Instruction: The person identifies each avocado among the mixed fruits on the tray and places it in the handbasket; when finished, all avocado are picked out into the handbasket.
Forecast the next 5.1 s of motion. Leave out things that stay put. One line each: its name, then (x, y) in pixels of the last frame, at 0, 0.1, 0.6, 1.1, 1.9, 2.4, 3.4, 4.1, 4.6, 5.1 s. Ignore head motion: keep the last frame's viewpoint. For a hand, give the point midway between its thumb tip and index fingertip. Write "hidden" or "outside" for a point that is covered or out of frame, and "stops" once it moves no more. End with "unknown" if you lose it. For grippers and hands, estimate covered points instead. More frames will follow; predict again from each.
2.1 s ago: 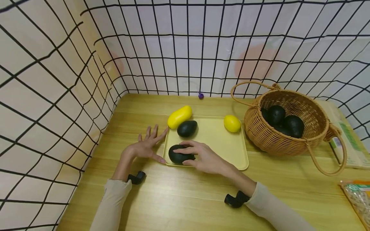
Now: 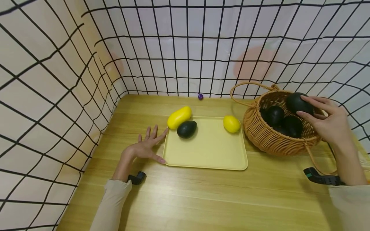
dark green avocado: (299, 105) (297, 105) (295, 106) (287, 121) stops
dark green avocado: (187, 129) (187, 129) (187, 129) (187, 129) (187, 129) (187, 129) (187, 129) (188, 132) (198, 136) (227, 127)
yellow mango: (179, 117) (179, 117) (179, 117) (179, 117) (179, 117) (179, 117) (179, 117) (181, 119) (186, 122) (184, 121)
right hand: (302, 105) (300, 106) (296, 106) (296, 106) (223, 114) (192, 126) (186, 133) (188, 136) (196, 140) (226, 128)

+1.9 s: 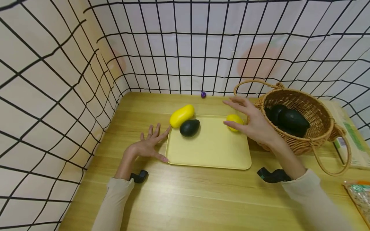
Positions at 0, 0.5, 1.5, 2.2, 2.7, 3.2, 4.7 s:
dark green avocado: (190, 128) (190, 128) (190, 128) (191, 131) (201, 135) (231, 125) (292, 101)
yellow mango: (182, 116) (182, 116) (182, 116) (184, 117) (189, 121) stops
right hand: (227, 112) (195, 125) (189, 132) (190, 135) (199, 138) (230, 127) (291, 97)

